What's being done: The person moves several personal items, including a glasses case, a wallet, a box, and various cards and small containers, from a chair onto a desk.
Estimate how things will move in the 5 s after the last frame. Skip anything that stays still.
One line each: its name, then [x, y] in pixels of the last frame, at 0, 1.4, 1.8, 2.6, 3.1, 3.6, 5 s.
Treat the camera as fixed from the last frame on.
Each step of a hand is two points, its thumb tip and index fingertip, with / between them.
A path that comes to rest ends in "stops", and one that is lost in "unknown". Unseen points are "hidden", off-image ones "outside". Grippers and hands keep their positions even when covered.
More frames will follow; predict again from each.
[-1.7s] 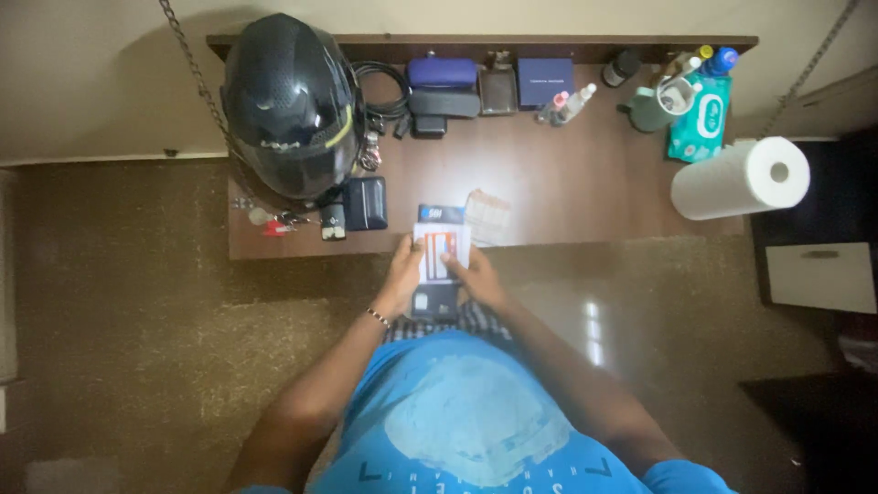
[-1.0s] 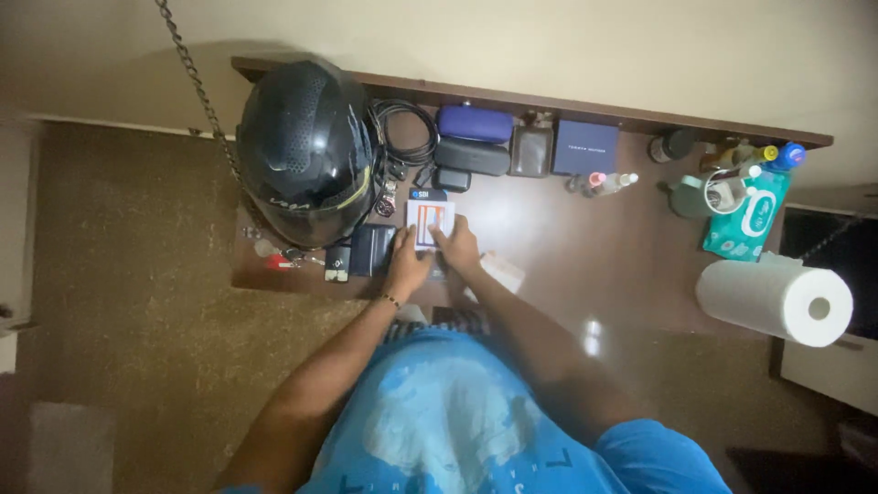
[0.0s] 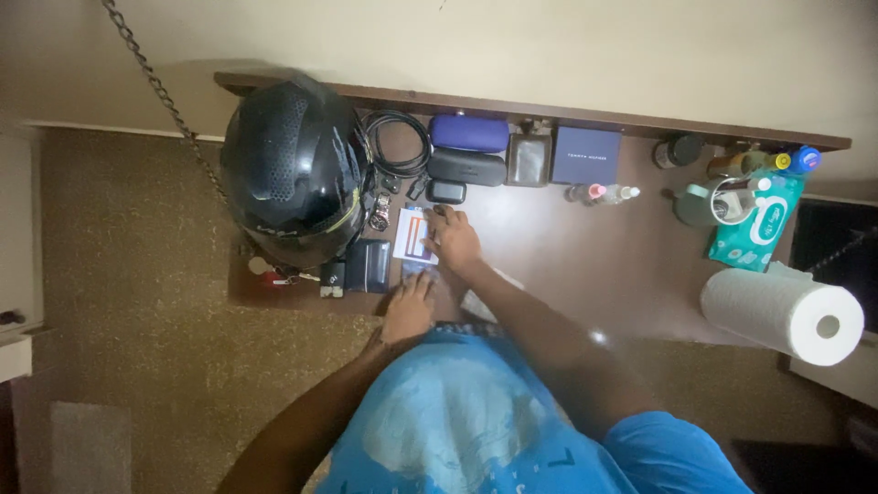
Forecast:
stack of cards with white sleeve: [416, 239] [416, 239] [416, 240] [428, 279] stops
left hand: [431, 308]/[433, 281] [437, 313]/[433, 282] [436, 297]/[432, 276] [443, 407]/[473, 376] outside outside outside
right hand: [427, 243]/[428, 211] [427, 252]/[422, 228] [436, 261]/[438, 229] [466, 409]/[497, 402] outside outside outside

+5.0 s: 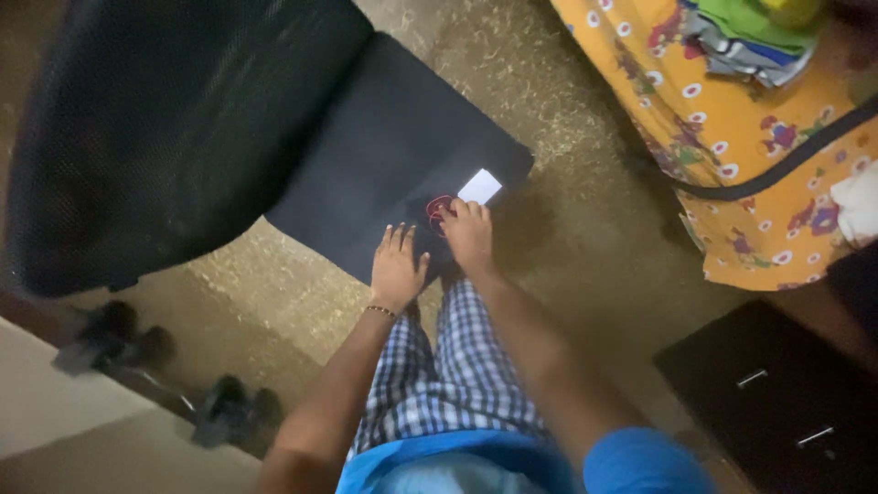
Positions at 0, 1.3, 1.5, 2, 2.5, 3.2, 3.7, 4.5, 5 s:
thin red cord: [440, 213] outside outside outside outside outside outside outside outside
left hand: [426, 255]/[409, 226] outside outside outside outside outside outside outside outside
right hand: [441, 226]/[441, 208] outside outside outside outside outside outside outside outside

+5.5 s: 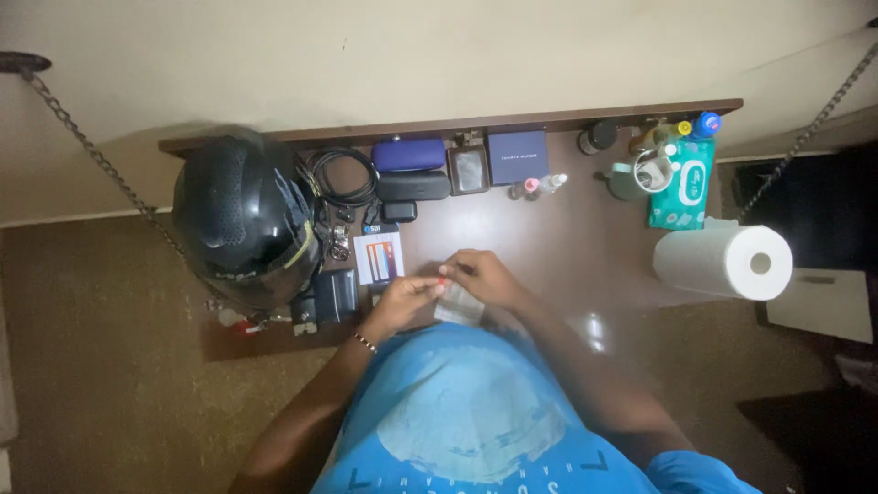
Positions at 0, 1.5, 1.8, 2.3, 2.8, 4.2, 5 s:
thin red cord: [442, 281] [424, 274] [423, 271] [420, 271] [427, 280] [430, 282] [429, 287]
left hand: [440, 291]/[450, 283] [421, 280]/[433, 275] [419, 278]/[430, 273] [415, 276]/[427, 277] [420, 277]/[430, 282] stops
right hand: [443, 269]/[444, 273] [426, 303]/[423, 278] [427, 288]/[427, 276] [433, 296]/[432, 290] [437, 299]/[431, 286] [434, 296]/[433, 290] [435, 299]/[433, 294]

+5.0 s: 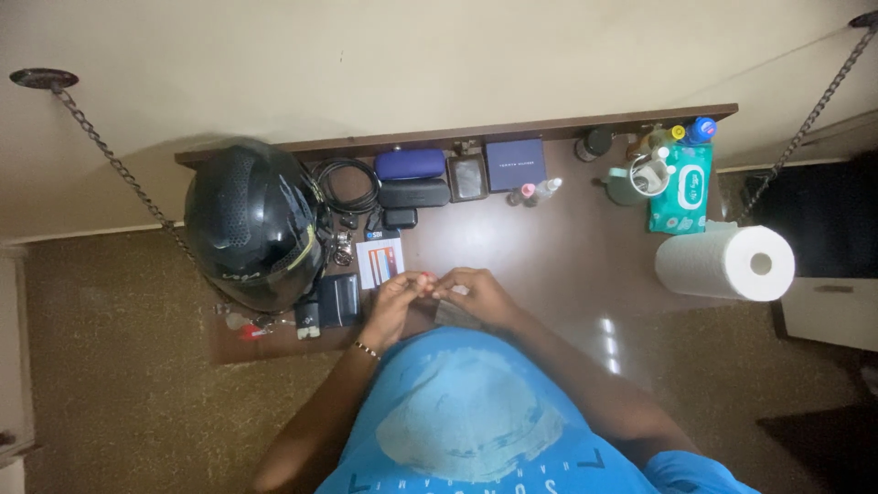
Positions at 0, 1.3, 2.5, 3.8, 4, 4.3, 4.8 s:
thin red cord: [432, 285] [424, 280] [441, 282] [446, 276] [448, 272] [443, 263] [437, 226]
left hand: [423, 279]/[432, 282] [413, 271]/[421, 273] [438, 289]/[446, 292] [439, 291]/[447, 285] [443, 285]/[442, 281] [439, 269]/[440, 260] [436, 232]/[433, 226]
right hand: [438, 296]/[436, 291] [441, 293]/[439, 289] [449, 285]/[443, 281] [453, 286]/[448, 276] [452, 275]/[448, 269] [453, 260]/[449, 258] [443, 224]/[444, 223]

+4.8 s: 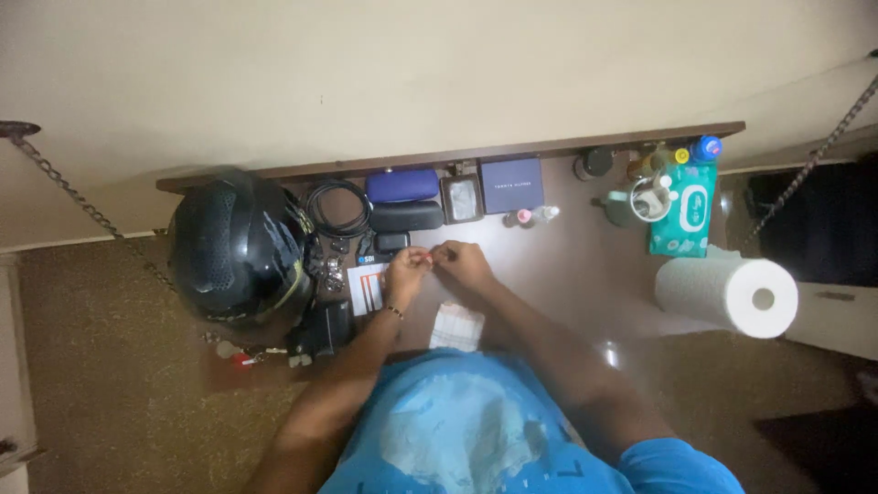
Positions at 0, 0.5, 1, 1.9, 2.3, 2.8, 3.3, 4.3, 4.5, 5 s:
thin red cord: [429, 257] [425, 244] [417, 244] [410, 271] stops
left hand: [430, 259]/[426, 252] [424, 316]/[426, 301] [419, 326]/[422, 313] [431, 367]/[435, 334] [455, 462]/[477, 435] outside outside outside outside outside
right hand: [435, 257]/[436, 255] [431, 241]/[433, 242] [423, 245]/[428, 238] [487, 341]/[493, 330] [484, 490]/[514, 490] outside outside outside outside outside

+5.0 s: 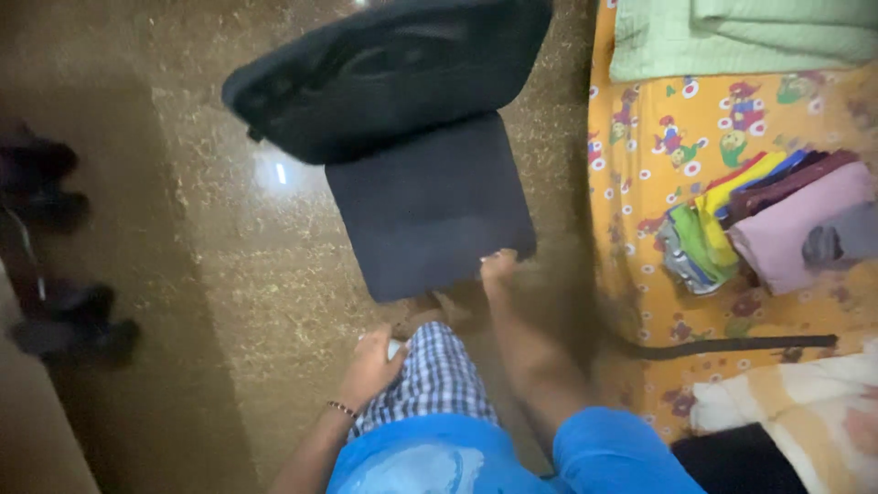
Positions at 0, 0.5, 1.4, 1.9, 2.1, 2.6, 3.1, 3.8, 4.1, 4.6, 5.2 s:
small white paper pad: [490, 258] [326, 456] outside outside outside outside outside outside stops
left hand: [407, 347]/[394, 337] [326, 427]/[316, 406] outside outside outside outside outside unknown
right hand: [485, 246]/[510, 236] [356, 427]/[346, 402] outside outside outside outside outside outside outside outside outside

